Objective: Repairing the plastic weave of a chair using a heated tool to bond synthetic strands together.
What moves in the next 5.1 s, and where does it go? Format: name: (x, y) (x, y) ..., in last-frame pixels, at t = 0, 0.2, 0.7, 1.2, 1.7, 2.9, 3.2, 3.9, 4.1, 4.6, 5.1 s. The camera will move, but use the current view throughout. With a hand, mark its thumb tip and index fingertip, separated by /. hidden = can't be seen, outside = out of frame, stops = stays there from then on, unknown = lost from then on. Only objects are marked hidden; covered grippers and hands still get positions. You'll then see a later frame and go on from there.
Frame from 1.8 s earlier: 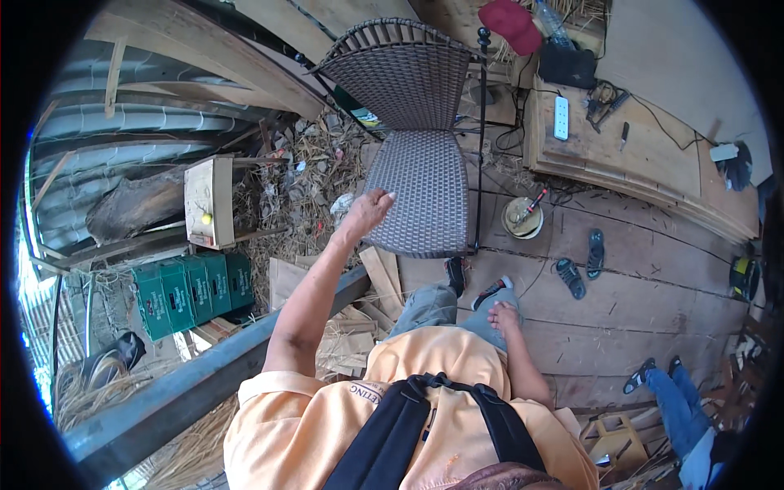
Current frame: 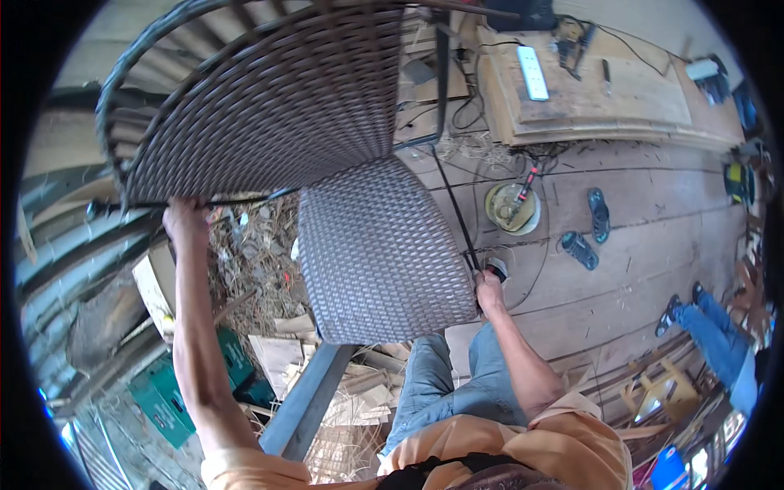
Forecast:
brown woven plastic chair: (355, 190) (360, 194) (495, 251) hidden hidden (667, 345) (659, 343) (660, 331) stops
left hand: (195, 201)/(195, 200) (157, 213)/(155, 205) unknown
right hand: (476, 270)/(474, 280) (485, 289)/(484, 299) (529, 347)/(519, 347) (636, 359)/(620, 368) (657, 366)/(652, 365) (607, 251)/(610, 242) (603, 246)/(602, 238) (623, 161)/(613, 164) (638, 167)/(630, 165) (669, 212)/(666, 202) (669, 185)/(667, 185)

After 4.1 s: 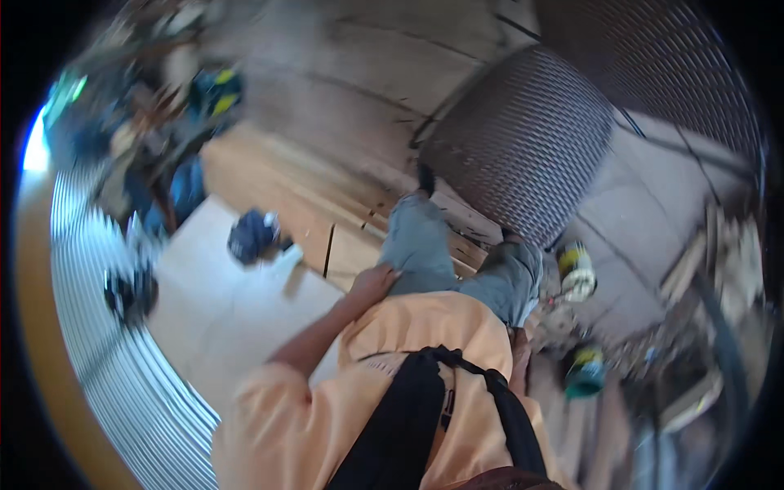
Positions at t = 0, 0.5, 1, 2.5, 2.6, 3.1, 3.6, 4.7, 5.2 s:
black power cord with plug: hidden hidden hidden (528, 265) (530, 267) (508, 307) (501, 361) (505, 354) (503, 350)
left hand: (401, 274)/(390, 274) (349, 250)/(348, 244) (388, 188)/(391, 181) (365, 185)/(362, 170) (364, 183)/(360, 168) (379, 177)/(377, 160) (379, 175)/(378, 161) (383, 184)/(383, 172) (391, 188)/(390, 177)
right hand: (507, 332)/(510, 332) (494, 285)/(491, 290) (467, 283)/(469, 282) (522, 252)/(521, 250) (522, 253)/(521, 251) (518, 294)/(515, 292) (507, 349)/(504, 346) (515, 345)/(512, 347) (523, 346)/(521, 353)

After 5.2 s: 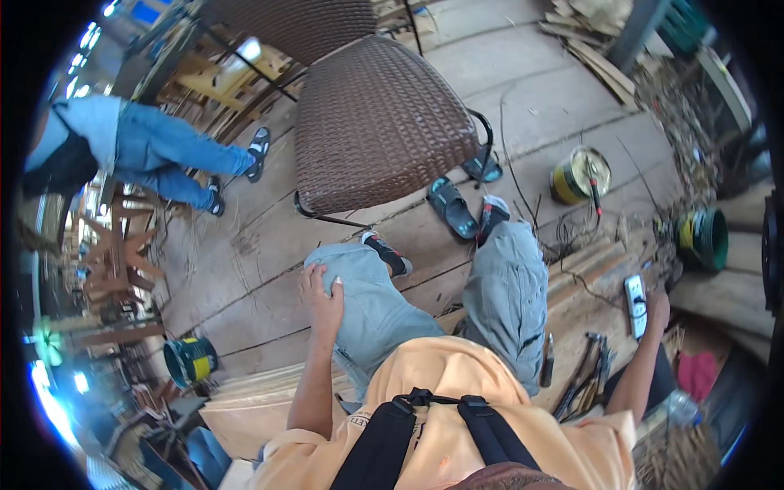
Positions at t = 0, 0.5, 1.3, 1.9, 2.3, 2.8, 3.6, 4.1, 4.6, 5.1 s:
left hand: (336, 283)/(324, 270) (347, 276)/(336, 265) (356, 212)/(367, 209) (345, 197)/(360, 198) (364, 197)/(375, 194) (368, 201)/(389, 196) (392, 182)/(386, 170) (392, 183)/(387, 172) (383, 174)/(383, 168) (384, 175)/(384, 170)
right hand: (648, 288)/(656, 297) (533, 235)/(540, 221) (535, 229)/(543, 214) (535, 233)/(544, 220) (533, 234)/(541, 222) (531, 237)/(539, 224) unknown

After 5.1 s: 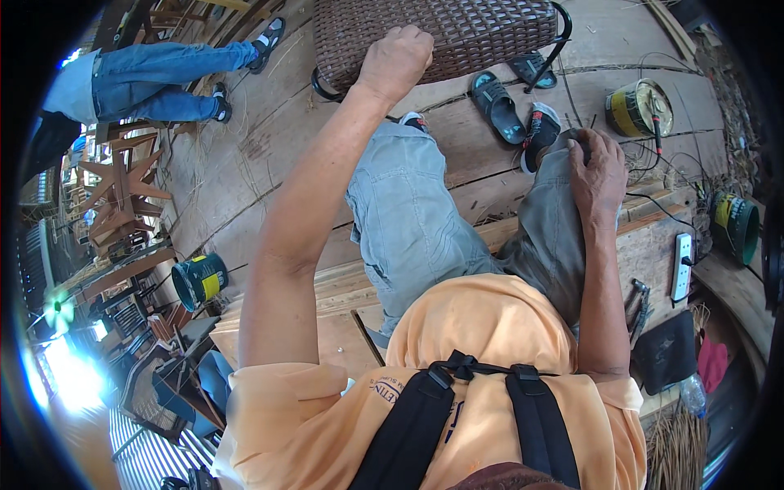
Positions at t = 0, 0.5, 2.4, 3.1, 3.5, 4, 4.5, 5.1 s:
brown woven plastic chair: (426, 12) (426, 12) (426, 12) (426, 12) outside outside stops
left hand: (426, 50)/(425, 44) (452, 59)/(450, 45) (452, 87)/(446, 85) (327, 79)/(325, 77) (313, 88)/(328, 88) (313, 85)/(329, 87) (311, 83)/(322, 84) (315, 83)/(329, 87)

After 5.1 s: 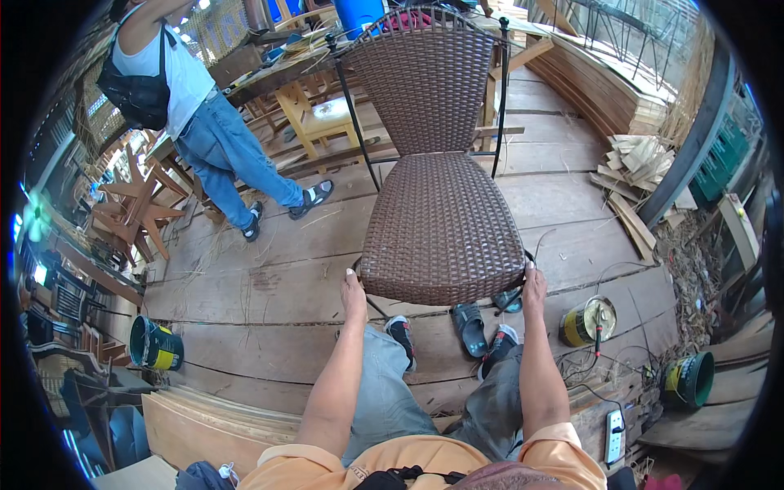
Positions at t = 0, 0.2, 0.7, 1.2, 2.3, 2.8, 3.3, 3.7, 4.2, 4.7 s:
brown woven plastic chair: (436, 168) (433, 167) (436, 168) (437, 167) (438, 168) (440, 167) (441, 175) (436, 190) (439, 208) (402, 225)
left hand: (349, 269)/(354, 274) (347, 269)/(352, 273) (348, 269)/(355, 274) (347, 270)/(355, 275) (347, 270)/(353, 275) (343, 268)/(351, 275) (337, 269)/(347, 280) (296, 246)/(306, 251) (294, 279)/(303, 280) (269, 301)/(280, 308)
right hand: (531, 262)/(525, 278) (531, 262)/(525, 275) (531, 262)/(525, 275) (530, 263)/(525, 275) (531, 263)/(525, 275) (540, 263)/(535, 270) (534, 272)/(526, 288) (495, 302)/(486, 323) (515, 330)/(505, 350) (476, 351)/(464, 369)

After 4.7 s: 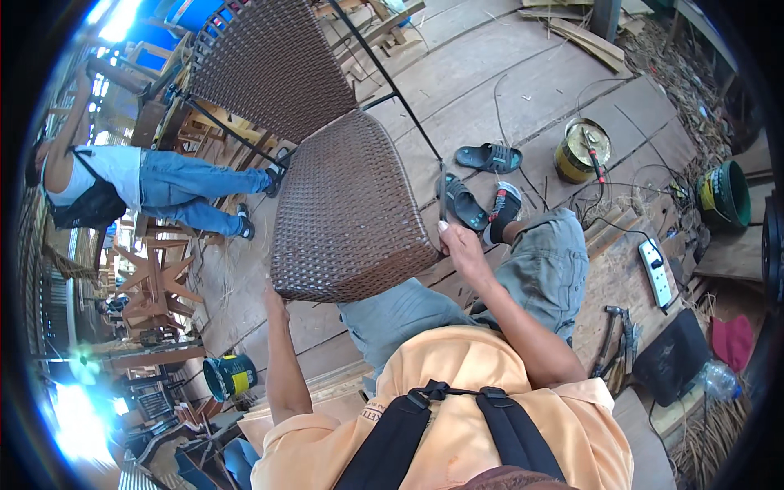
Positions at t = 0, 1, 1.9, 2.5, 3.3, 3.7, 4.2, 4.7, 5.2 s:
brown woven plastic chair: (328, 147) (335, 158) (350, 143) (344, 146) (322, 154) stops
left hand: (267, 275)/(280, 275) (362, 120)/(352, 129) (364, 119)/(355, 129) (365, 140)/(365, 138) outside (343, 382)/(405, 333) (396, 231)/(378, 199) unknown
right hand: (442, 224)/(444, 247) (380, 102)/(378, 100) (358, 99)/(358, 99) (518, 255)/(521, 246) (529, 236)/(528, 229) (534, 235)/(533, 228) stops

